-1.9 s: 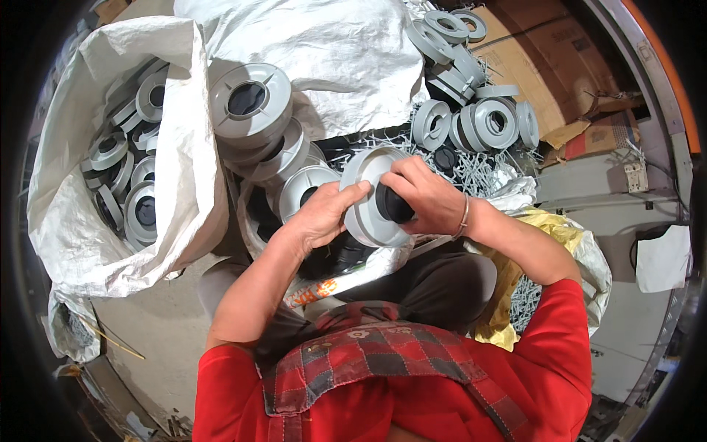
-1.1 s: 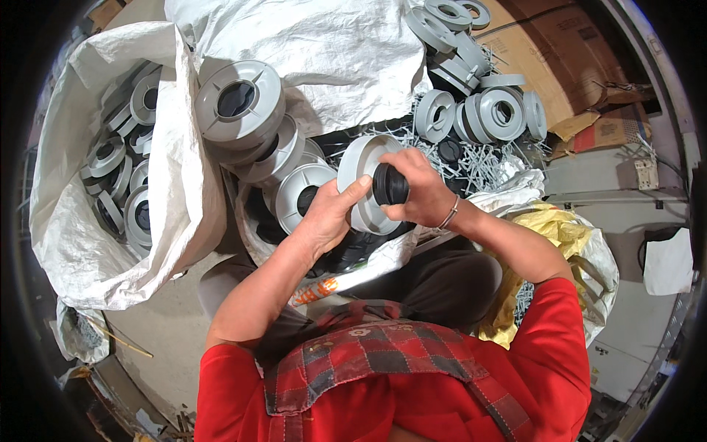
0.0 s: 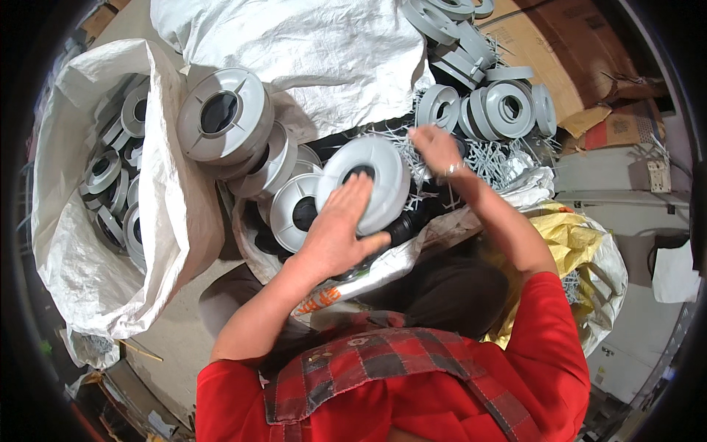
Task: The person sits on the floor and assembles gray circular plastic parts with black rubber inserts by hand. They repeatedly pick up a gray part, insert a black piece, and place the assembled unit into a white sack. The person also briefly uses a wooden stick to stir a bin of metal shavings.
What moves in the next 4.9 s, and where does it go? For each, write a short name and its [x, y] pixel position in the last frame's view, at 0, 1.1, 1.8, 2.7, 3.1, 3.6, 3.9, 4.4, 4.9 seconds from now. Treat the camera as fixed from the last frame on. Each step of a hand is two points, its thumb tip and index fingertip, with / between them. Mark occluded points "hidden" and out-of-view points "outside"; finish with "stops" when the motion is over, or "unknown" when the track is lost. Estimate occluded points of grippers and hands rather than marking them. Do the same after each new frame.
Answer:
gray plastic disc: [362, 185] [390, 216] stops
black round insert: [359, 179] [393, 212] [393, 212] [393, 212] [393, 212] [393, 212] [393, 212] [393, 212] hidden
gray plastic disc: [439, 110] [340, 156] [373, 168] [235, 86] [193, 127] [101, 39] hidden hidden hidden
black round insert: hidden [435, 140] [382, 172] [182, 116] [163, 141] hidden hidden hidden hidden
stack of gray discs with inserts: [231, 130] [231, 130] [231, 130] [231, 130] [237, 145] outside [99, 167] stops
stack of gray discs with inserts: [300, 208] [300, 208] [300, 208] [300, 208] [300, 208] [300, 208] [300, 208] [322, 186] [242, 84]
left hand: [384, 236]/[363, 182] [343, 165]/[337, 158] [355, 189]/[367, 179] [254, 149]/[229, 97] [216, 159]/[189, 123] unknown
right hand: [407, 134]/[419, 140] [433, 160]/[437, 121] [378, 200]/[390, 162] [328, 112]/[324, 122] [275, 146]/[277, 145] [133, 76]/outside [239, 119]/[266, 70] [300, 223]/[323, 180] [210, 309]/[161, 275]

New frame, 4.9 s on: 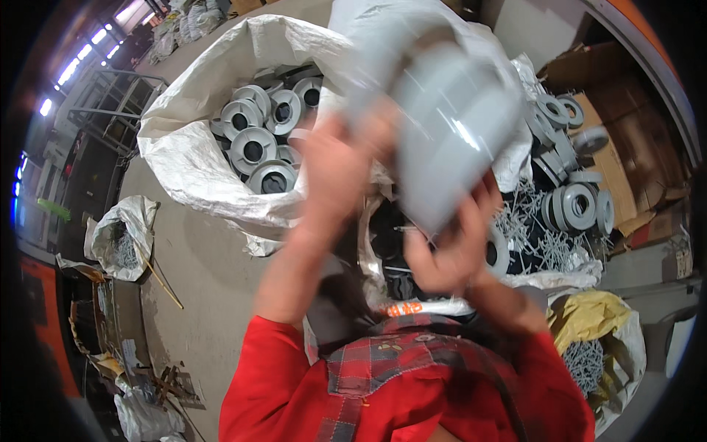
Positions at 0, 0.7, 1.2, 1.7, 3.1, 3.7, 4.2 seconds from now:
stack of gray discs with inserts: [442, 122] [269, 124] [269, 124] hidden hidden hidden hidden
bunch of gray plastic discs: [574, 208] [574, 208] [574, 208] [574, 208] [566, 208] [484, 238] [484, 238]
gray plastic disc: hidden hidden hidden [578, 187] [533, 170] [538, 232] [538, 232]
bunch of gray plastic discs: [551, 149] [551, 149] [551, 149] [551, 149] [551, 149] [552, 141] [538, 161]
left hand: [380, 109]/[363, 124] [472, 246]/[446, 235] [484, 226]/[468, 184] [328, 152]/[316, 120] [525, 172]/[513, 165] [490, 179]/[476, 166] [550, 143]/[537, 141]
right hand: [412, 223]/[438, 172] [474, 252]/[485, 239] [481, 282]/[501, 248] [513, 257]/[524, 235] [586, 220]/[578, 215] [551, 169]/[552, 172] [534, 171]/[541, 169]

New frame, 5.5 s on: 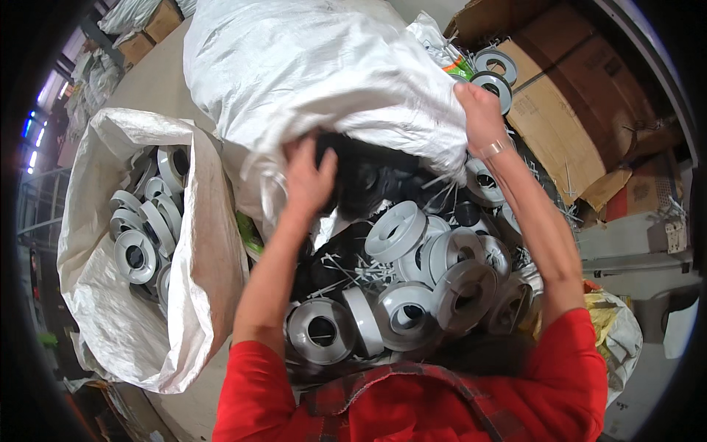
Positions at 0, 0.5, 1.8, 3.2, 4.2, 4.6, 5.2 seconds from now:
large white woven sack: [331, 77] [332, 84] [284, 150] stops
gray plastic disc: hidden hidden [318, 298] [305, 281] [311, 290] [322, 301] [330, 313]
black round insert: hidden hidden hidden hidden [328, 285] [338, 301] [346, 309]
gray plastic disc: hidden hidden [493, 335] [530, 234] [456, 191] stops
left hand: [334, 155]/[319, 134] [365, 118]/[348, 112] [302, 286]/[285, 259] [318, 300]/[308, 285] [290, 283]/[312, 276] [297, 291]/[319, 286] [308, 307]/[326, 299]
right hand: [466, 88]/[458, 99] [470, 88]/[477, 82] [406, 341]/[409, 336] [510, 232]/[533, 216] [330, 309]/[328, 274] [354, 319]/[328, 285] [363, 325]/[333, 296]

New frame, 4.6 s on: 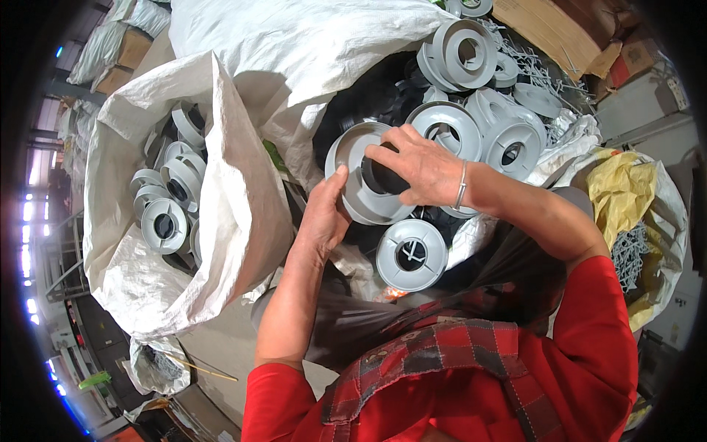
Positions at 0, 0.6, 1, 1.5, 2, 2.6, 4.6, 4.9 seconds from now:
gray plastic disc: [369, 173] [381, 180] [376, 173] [336, 185] hidden hidden [351, 191] hidden
black round insert: [386, 169] [396, 177] [392, 171] [336, 183] hidden hidden hidden hidden
gray plastic disc: [444, 135] [444, 135] [444, 135] [440, 140] [333, 166] [368, 166] [305, 189] [305, 189]
black round insert: hidden hidden hidden hidden [417, 89] [386, 161] [314, 186] [314, 186]
gray plastic disc: [412, 254] [412, 254] [412, 254] [412, 254] [412, 254] [412, 254] [409, 221] [350, 173]
left hand: [341, 166]/[362, 166] [356, 176]/[373, 174] [366, 176]/[375, 168] [378, 198]/[335, 164] [324, 163]/[336, 164] [349, 162]/[364, 158] [409, 261]/[421, 222] [348, 170]/[357, 176]
right hand: [407, 191]/[372, 151] [418, 197]/[379, 162] [384, 179]/[403, 172] [437, 142]/[431, 99] [405, 121]/[415, 92] [396, 186]/[373, 141] [406, 181]/[442, 176] [379, 117]/[392, 81]

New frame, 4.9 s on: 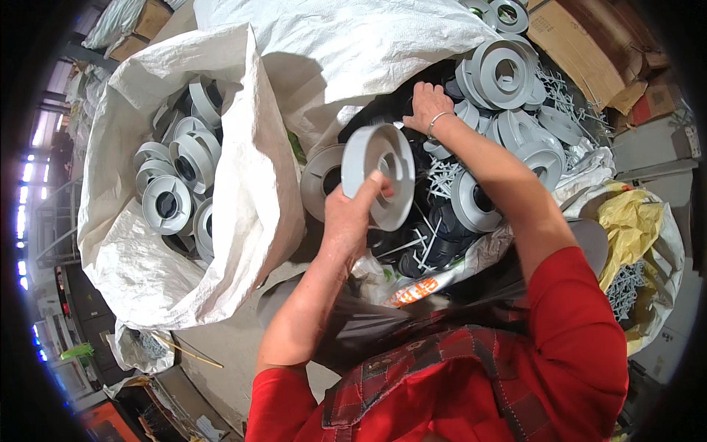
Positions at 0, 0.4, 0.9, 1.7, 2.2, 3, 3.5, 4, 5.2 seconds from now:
gray plastic disc: [379, 177] [398, 172] [393, 176] [337, 153] stops
black round insert: [418, 105] [418, 170] [407, 170] [336, 153] stops
gray plastic disc: [459, 127] [459, 127] [459, 127] [432, 181] [424, 186] [416, 169] [427, 184] [415, 166] [445, 235]
black round insert: hidden hidden hidden hidden [454, 94] [425, 160] [432, 184] hidden [439, 230]
gray plastic disc: [503, 74] [503, 74] [503, 74] [503, 74] [503, 74] [503, 74] [503, 74] [503, 74] [404, 155]
left hand: [379, 174]/[384, 180] [385, 169]/[395, 167] [383, 172]/[394, 164] [395, 172]/[417, 190] [395, 188]/[398, 180] [402, 170]/[405, 162] [402, 172]/[413, 175] [432, 205]/[413, 168] [386, 147]/[400, 143]
right hand: [405, 120]/[422, 85] [421, 200]/[411, 142] [417, 178]/[439, 193] [446, 221]/[445, 186] [459, 107]/[451, 94] [429, 179]/[434, 130] [442, 209]/[426, 168] [447, 131]/[456, 145] [429, 176]/[427, 157]

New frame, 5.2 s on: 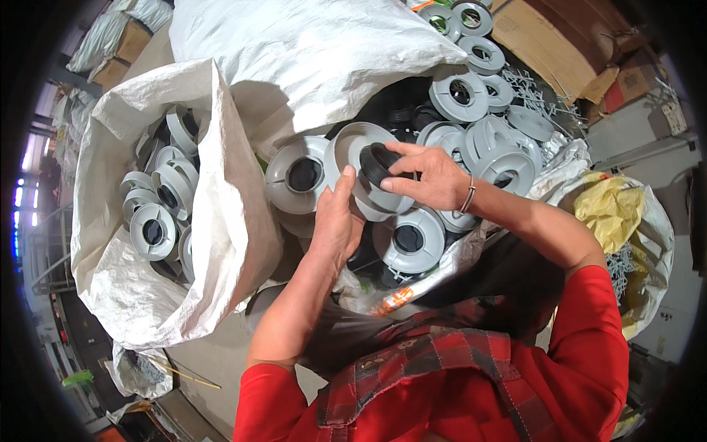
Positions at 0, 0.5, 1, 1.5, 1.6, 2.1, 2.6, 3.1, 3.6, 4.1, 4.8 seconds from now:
gray plastic disc: [368, 171] [386, 192] [384, 190] [387, 193] [390, 200] [381, 185] [398, 238] stops
black round insert: [380, 166] [404, 194] [403, 191] [408, 194] [405, 207] [399, 186] [396, 238] stops
gray plastic disc: [458, 93] [458, 93] [458, 93] [458, 93] [458, 93] [458, 93] [461, 92] [368, 152] [361, 167] [386, 193] [385, 184]
black round insert: hidden hidden hidden hidden hidden hidden hidden hidden [380, 149] [401, 188] [396, 173]
left hand: [346, 167]/[362, 160] [365, 187]/[378, 188] [373, 191]/[381, 191] [390, 206]/[386, 205] [382, 197]/[385, 199] [391, 202]/[385, 187] [384, 206]/[389, 202] [332, 171]/[339, 160] [346, 168]/[358, 162] [367, 190]/[375, 178] [377, 199]/[378, 178]
right hand: [390, 191]/[389, 172] [423, 216]/[392, 181] [408, 212]/[398, 165] [413, 217]/[405, 172] [416, 223]/[400, 185] [406, 195]/[414, 193] [448, 120]/[457, 106] [393, 117]/[396, 118] [399, 166]/[399, 158] [414, 212]/[392, 165] [400, 228]/[412, 193]

